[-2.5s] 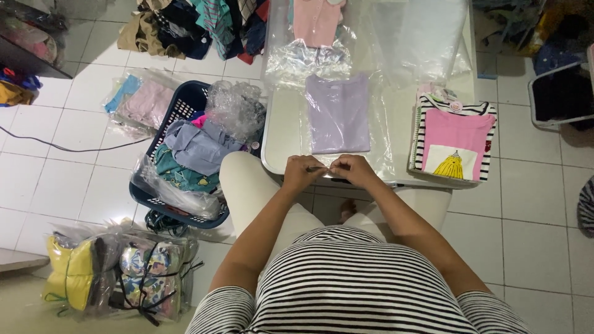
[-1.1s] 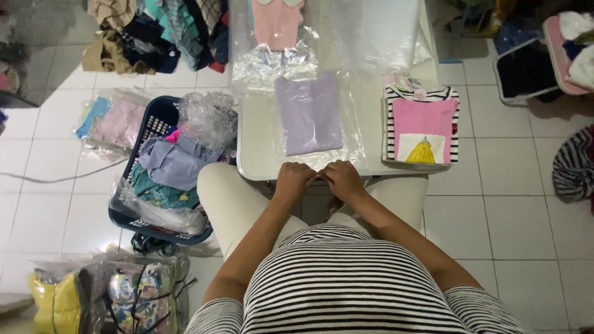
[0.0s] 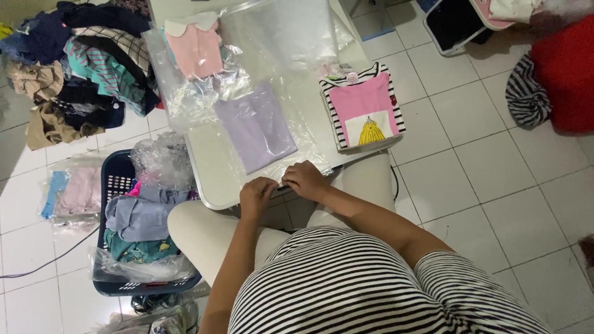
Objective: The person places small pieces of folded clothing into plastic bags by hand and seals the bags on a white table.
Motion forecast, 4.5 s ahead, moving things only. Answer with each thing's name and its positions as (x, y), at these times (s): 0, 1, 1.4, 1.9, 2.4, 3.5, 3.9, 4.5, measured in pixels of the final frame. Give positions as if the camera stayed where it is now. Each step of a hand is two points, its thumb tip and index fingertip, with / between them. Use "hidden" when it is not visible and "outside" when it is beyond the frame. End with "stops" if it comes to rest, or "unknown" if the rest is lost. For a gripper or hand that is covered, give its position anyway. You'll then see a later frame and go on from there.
right hand: (286, 182)/(286, 183) (291, 182)/(293, 181) (287, 178)/(290, 179) (290, 181)/(292, 184) (293, 180)/(293, 184) (297, 177)/(292, 181) stops

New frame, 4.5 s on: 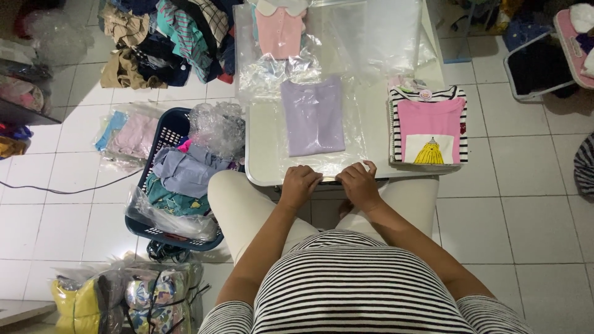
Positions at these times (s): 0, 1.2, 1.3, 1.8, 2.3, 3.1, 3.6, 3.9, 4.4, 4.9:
right hand: (342, 175)/(339, 177) (348, 174)/(347, 176) (348, 173)/(348, 175) (347, 175)/(346, 175) (351, 172)/(351, 172) (357, 173)/(356, 173) (358, 172)/(357, 170) (361, 171)/(361, 172) (367, 170)/(365, 170) (354, 175)/(349, 172)

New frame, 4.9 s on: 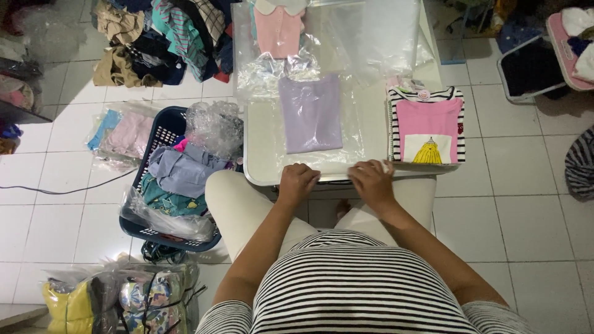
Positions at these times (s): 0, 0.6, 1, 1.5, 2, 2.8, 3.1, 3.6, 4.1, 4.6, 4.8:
lavender shirt in clear plastic bag: (312, 116) (313, 118) (315, 117) (316, 129) (314, 132) (315, 130) (317, 128) (305, 103) stops
left hand: (318, 176)/(317, 173) (318, 178)/(318, 176) (308, 175)/(306, 174) (304, 179)/(281, 183) (267, 157)/(265, 157) (286, 142)/(278, 141) (302, 132)/(293, 121) (305, 143)/(295, 122) (305, 181)/(303, 163) (298, 175)/(295, 169) (302, 177)/(299, 169)
right hand: (353, 175)/(349, 172) (338, 171)/(337, 174) (361, 168)/(364, 171) (358, 183)/(376, 185) (363, 170)/(369, 164) (352, 150)/(361, 144) (342, 133)/(345, 119) (331, 134)/(336, 114) (318, 181)/(312, 166) (320, 171)/(318, 167) (319, 168)/(321, 170)

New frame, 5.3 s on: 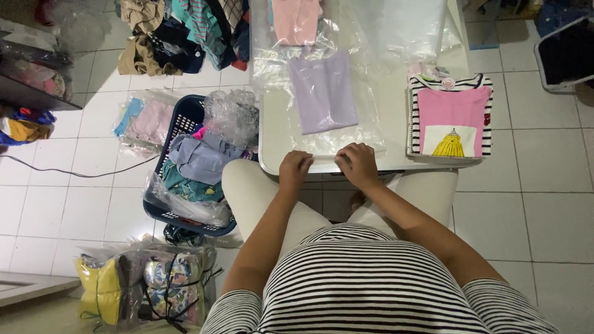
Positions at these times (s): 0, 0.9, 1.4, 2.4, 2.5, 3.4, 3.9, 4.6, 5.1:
left hand: (312, 159)/(311, 156) (308, 158)/(308, 156) (310, 162)/(311, 153) (311, 160)/(308, 152) (315, 160)/(313, 157) (324, 159)/(325, 158) (322, 158)/(320, 156) stops
right hand: (335, 156)/(337, 156) (322, 157)/(320, 155) (323, 157)/(320, 154) (329, 158)/(327, 158) (329, 158)/(328, 158) (331, 157)/(331, 156) (338, 153)/(337, 152) (350, 149)/(350, 150) (363, 146)/(363, 143)

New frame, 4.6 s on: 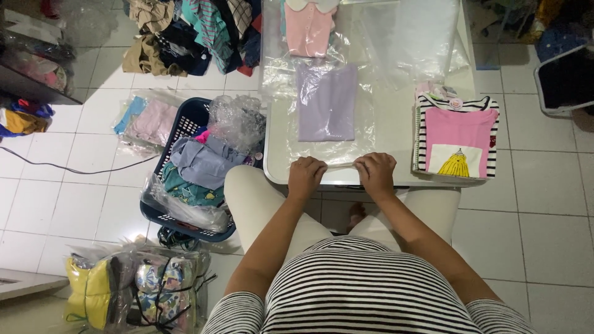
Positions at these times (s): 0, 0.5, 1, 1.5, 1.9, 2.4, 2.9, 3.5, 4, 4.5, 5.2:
lavender shirt in clear plastic bag: (327, 105) (326, 104) (326, 104) (326, 103) (326, 104) (328, 105) (328, 105) (329, 114) (331, 115) (333, 109) (310, 30)
left hand: (327, 167)/(324, 166) (325, 167)/(323, 165) (325, 168)/(323, 166) (326, 168)/(324, 165) (326, 169)/(324, 166) (326, 168)/(322, 166) (300, 164)/(296, 163) (280, 154)/(278, 158) (296, 128)/(286, 128) (299, 111)/(295, 95) (284, 68)/(281, 58)
right hand: (356, 162)/(356, 162) (369, 159)/(369, 157) (369, 159)/(372, 162) (354, 168)/(357, 163) (337, 166)/(334, 168) (357, 166)/(360, 167) (365, 166)/(372, 168) (373, 171)/(377, 175) (366, 136)/(379, 133) (363, 108)/(363, 90) (329, 64)/(336, 47)

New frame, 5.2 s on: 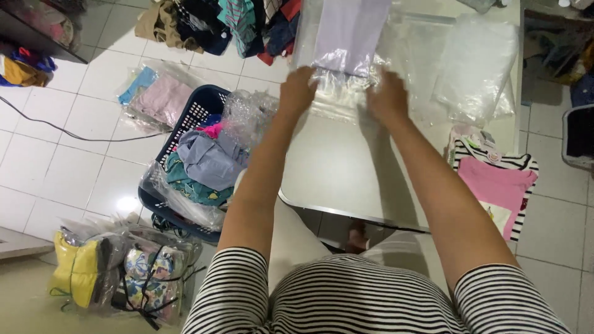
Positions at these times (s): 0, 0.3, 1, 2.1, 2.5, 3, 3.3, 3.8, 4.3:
empty clear plastic bag: (475, 69) (475, 69) (472, 68) (477, 39) (480, 51) (357, 154) (371, 199) (337, 199) (342, 148)
left hand: (318, 80)/(316, 68) (347, 141)/(342, 115) (347, 182)/(341, 160) (346, 179)/(341, 157) (346, 181)/(341, 160) (361, 197)/(328, 170) (338, 198)/(339, 193) (326, 123)/(319, 122) (353, 184)/(349, 158)
right hand: (368, 88)/(379, 69) (356, 141)/(352, 122) (424, 122)/(425, 125) (519, 39)/(513, 39) (531, 44)/(535, 31) (405, 167)/(403, 159) (429, 191)/(398, 189) (395, 200)/(382, 209) (385, 151)/(393, 142)

